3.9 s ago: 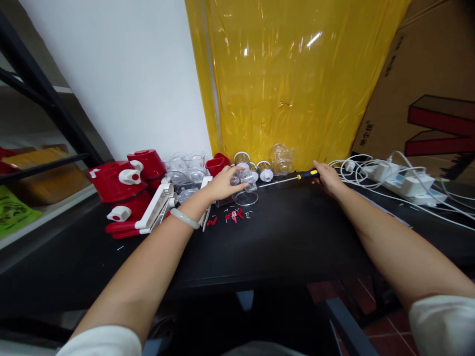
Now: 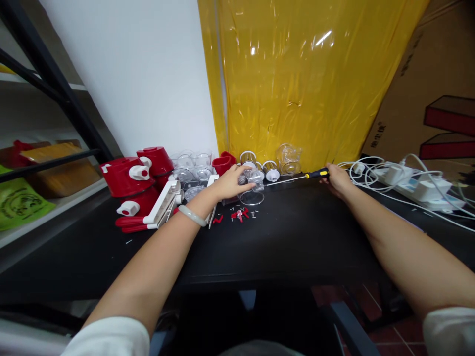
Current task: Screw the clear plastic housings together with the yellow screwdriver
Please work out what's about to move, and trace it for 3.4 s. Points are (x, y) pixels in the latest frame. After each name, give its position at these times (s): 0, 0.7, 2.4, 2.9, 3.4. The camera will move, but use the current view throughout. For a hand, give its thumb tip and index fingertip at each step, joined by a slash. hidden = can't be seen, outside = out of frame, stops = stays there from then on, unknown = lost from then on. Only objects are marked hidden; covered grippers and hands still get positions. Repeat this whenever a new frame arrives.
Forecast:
clear plastic housing: (252, 182) (252, 182) (252, 182) (258, 169) (261, 170)
left hand: (255, 186)/(253, 170) (255, 186)/(254, 170) (255, 186)/(254, 170) (259, 185)/(271, 168) (257, 182)/(270, 165)

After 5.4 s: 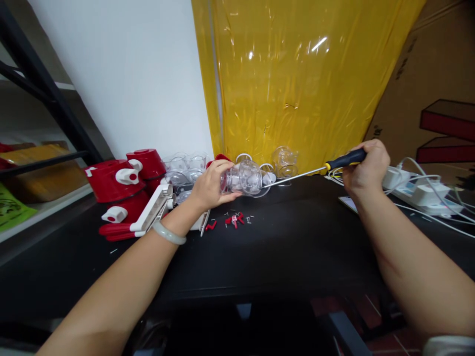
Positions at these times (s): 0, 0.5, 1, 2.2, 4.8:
yellow and black screwdriver: (324, 167) (323, 167) (322, 167) (302, 178) hidden
clear plastic housing: (243, 179) (243, 178) (243, 179) (244, 188) (245, 190)
left hand: (241, 194)/(233, 166) (240, 194)/(233, 166) (240, 194)/(233, 166) (248, 194)/(243, 172) (248, 193)/(242, 171)
right hand: (366, 146)/(362, 151) (367, 146)/(362, 152) (366, 141)/(368, 144) (332, 152)/(325, 165) unknown

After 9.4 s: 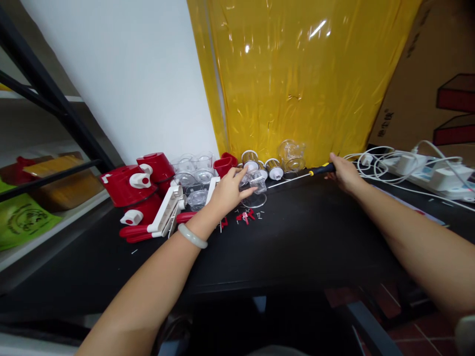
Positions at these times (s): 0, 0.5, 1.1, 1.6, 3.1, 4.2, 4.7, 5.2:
yellow and black screwdriver: hidden hidden (307, 174) (308, 175) (306, 176) (307, 176) (308, 170) (310, 165)
clear plastic housing: (252, 184) (253, 184) (253, 184) (254, 183) (253, 183) (253, 184) (254, 182) (262, 163)
left hand: (255, 188)/(250, 167) (254, 188)/(249, 167) (254, 188)/(250, 167) (254, 188)/(248, 167) (254, 187)/(249, 167) (254, 186)/(250, 167) (250, 203)/(247, 165) (258, 159)/(258, 138)

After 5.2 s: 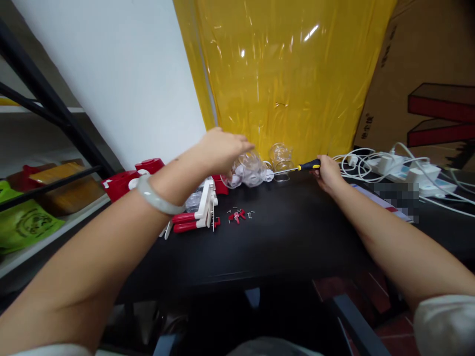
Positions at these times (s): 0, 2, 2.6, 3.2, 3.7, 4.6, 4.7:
yellow and black screwdriver: (298, 168) (286, 183) (285, 183) (290, 180) stops
clear plastic housing: (249, 168) (226, 172) (242, 174) (241, 179) stops
left hand: (246, 165)/(246, 145) (233, 185)/(209, 163) (249, 189)/(230, 175) (231, 178)/(218, 168) (250, 208)/(247, 206) (239, 196)/(234, 198) (236, 191)/(231, 191)
right hand: (315, 155)/(321, 161) (301, 165)/(305, 172) (300, 165)/(303, 172) (303, 159)/(309, 168) stops

